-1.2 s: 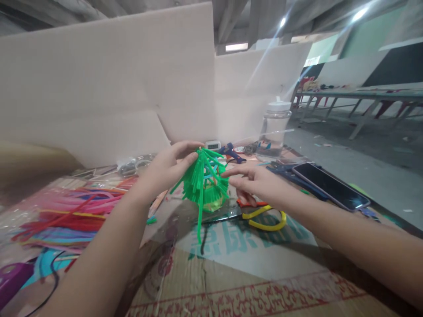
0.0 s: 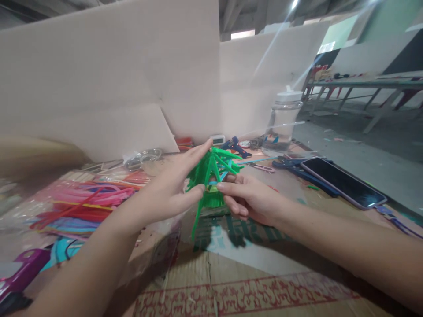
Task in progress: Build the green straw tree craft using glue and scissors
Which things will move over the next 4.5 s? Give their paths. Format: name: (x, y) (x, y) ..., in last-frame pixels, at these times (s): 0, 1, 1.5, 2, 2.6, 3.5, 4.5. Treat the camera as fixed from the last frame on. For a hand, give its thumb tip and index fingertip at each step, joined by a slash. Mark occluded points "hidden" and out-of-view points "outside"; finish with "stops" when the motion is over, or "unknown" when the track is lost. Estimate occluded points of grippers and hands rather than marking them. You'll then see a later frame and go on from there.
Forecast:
left hand: (204, 185)/(217, 142) (206, 187)/(215, 144) (185, 152)/(183, 158) (181, 150)/(186, 157) (174, 146)/(177, 156) (175, 145)/(176, 169) (165, 145)/(173, 142)
right hand: (214, 185)/(233, 205) (215, 186)/(230, 202) (217, 177)/(223, 186) (219, 174)/(225, 183) (216, 181)/(221, 184) (215, 182)/(212, 182) (216, 182)/(213, 181)

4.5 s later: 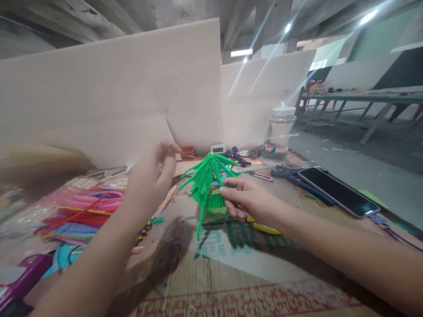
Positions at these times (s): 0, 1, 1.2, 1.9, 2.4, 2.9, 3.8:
left hand: (172, 155)/(179, 153) (204, 186)/(213, 160) (204, 185)/(212, 161) (206, 184)/(212, 163) (208, 185)/(213, 164) (205, 177)/(209, 163) (217, 186)/(221, 192)
right hand: (217, 189)/(214, 188) (218, 187)/(216, 186) (219, 183)/(218, 187) (223, 187)/(220, 185) (236, 173)/(236, 177) (244, 158)/(246, 165) (222, 199)/(219, 203)

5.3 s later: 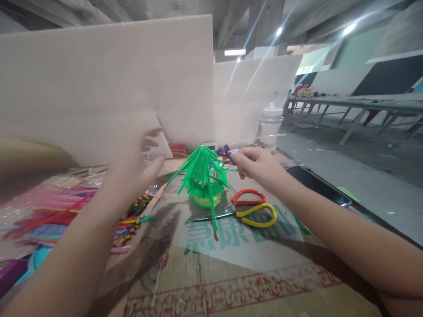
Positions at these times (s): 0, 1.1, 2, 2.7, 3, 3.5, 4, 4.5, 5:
left hand: (167, 152)/(166, 151) (207, 184)/(207, 156) (203, 189)/(211, 165) (206, 187)/(214, 169) (207, 186)/(214, 169) (206, 192)/(214, 168) (204, 188)/(215, 167) stops
right hand: (229, 156)/(239, 170) (223, 181)/(229, 195) (212, 183)/(218, 187) (212, 182)/(221, 191) stops

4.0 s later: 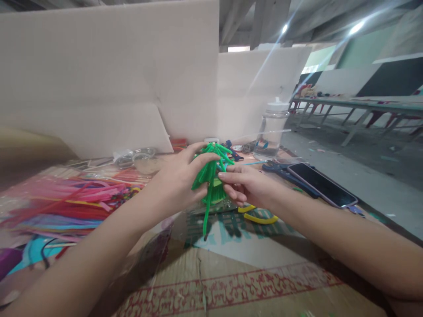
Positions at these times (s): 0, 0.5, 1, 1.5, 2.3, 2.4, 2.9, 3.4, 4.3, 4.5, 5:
left hand: (207, 180)/(218, 159) (210, 180)/(218, 159) (209, 179)/(221, 159) (201, 161)/(200, 166) (208, 174)/(209, 149) (208, 172)/(209, 149) (202, 163)/(199, 144) (206, 167)/(203, 145) (205, 167)/(201, 145) (204, 166)/(201, 145) (208, 169)/(206, 146)
right hand: (217, 175)/(224, 184) (216, 176)/(224, 185) (217, 176)/(222, 185) (217, 172)/(221, 177) (214, 176)/(221, 180) (215, 176)/(222, 180) (225, 159)/(224, 173) (215, 179)/(221, 190) stops

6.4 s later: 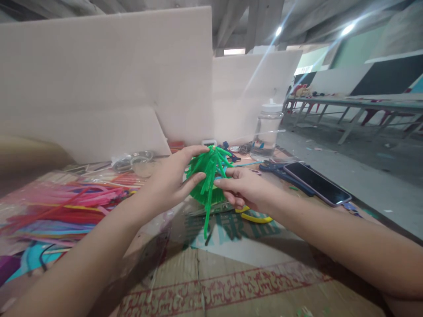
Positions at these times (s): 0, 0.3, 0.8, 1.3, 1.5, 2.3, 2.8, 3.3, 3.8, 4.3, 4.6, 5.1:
green pipe-cleaner tree craft: (209, 175) (209, 175) (209, 174) (208, 174) (206, 175) (205, 173) (204, 173) (190, 163) stops
left hand: (204, 174)/(207, 152) (205, 174)/(208, 151) (208, 179)/(209, 151) (208, 178)/(207, 150) (205, 174)/(205, 149) (195, 166)/(197, 145) (194, 165)/(195, 146) (181, 156)/(182, 142) (179, 156)/(179, 145) (161, 143)/(162, 154) (171, 148)/(172, 149) (194, 181)/(182, 194)
right hand: (212, 181)/(219, 186) (212, 180)/(219, 186) (211, 180)/(220, 186) (212, 178)/(221, 187) (217, 164)/(223, 182) (233, 157)/(238, 162) (227, 177)/(223, 171) (209, 168)/(207, 166) (238, 164)/(240, 168) (237, 170)/(237, 172) (240, 160)/(241, 164) (248, 160)/(246, 158)

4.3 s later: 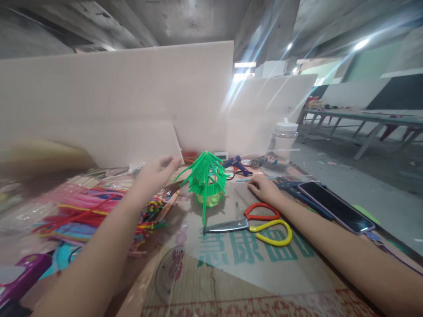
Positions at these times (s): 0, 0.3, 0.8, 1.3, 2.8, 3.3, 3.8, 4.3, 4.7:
scissors with red and yellow handles: (249, 225) (249, 225) (249, 225) (249, 225) (264, 200) (255, 191) (248, 190) (245, 188) (244, 189)
left hand: (184, 160)/(182, 169) (192, 165)/(191, 164) (211, 198)/(198, 209) (212, 201)/(201, 214) (210, 188)/(200, 199) stops
right hand: (249, 185)/(249, 187) (253, 176)/(254, 179) (261, 176)/(259, 174) (259, 186)/(258, 183) (271, 214)/(256, 205) (253, 201)/(249, 198) (244, 200)/(240, 195) stops

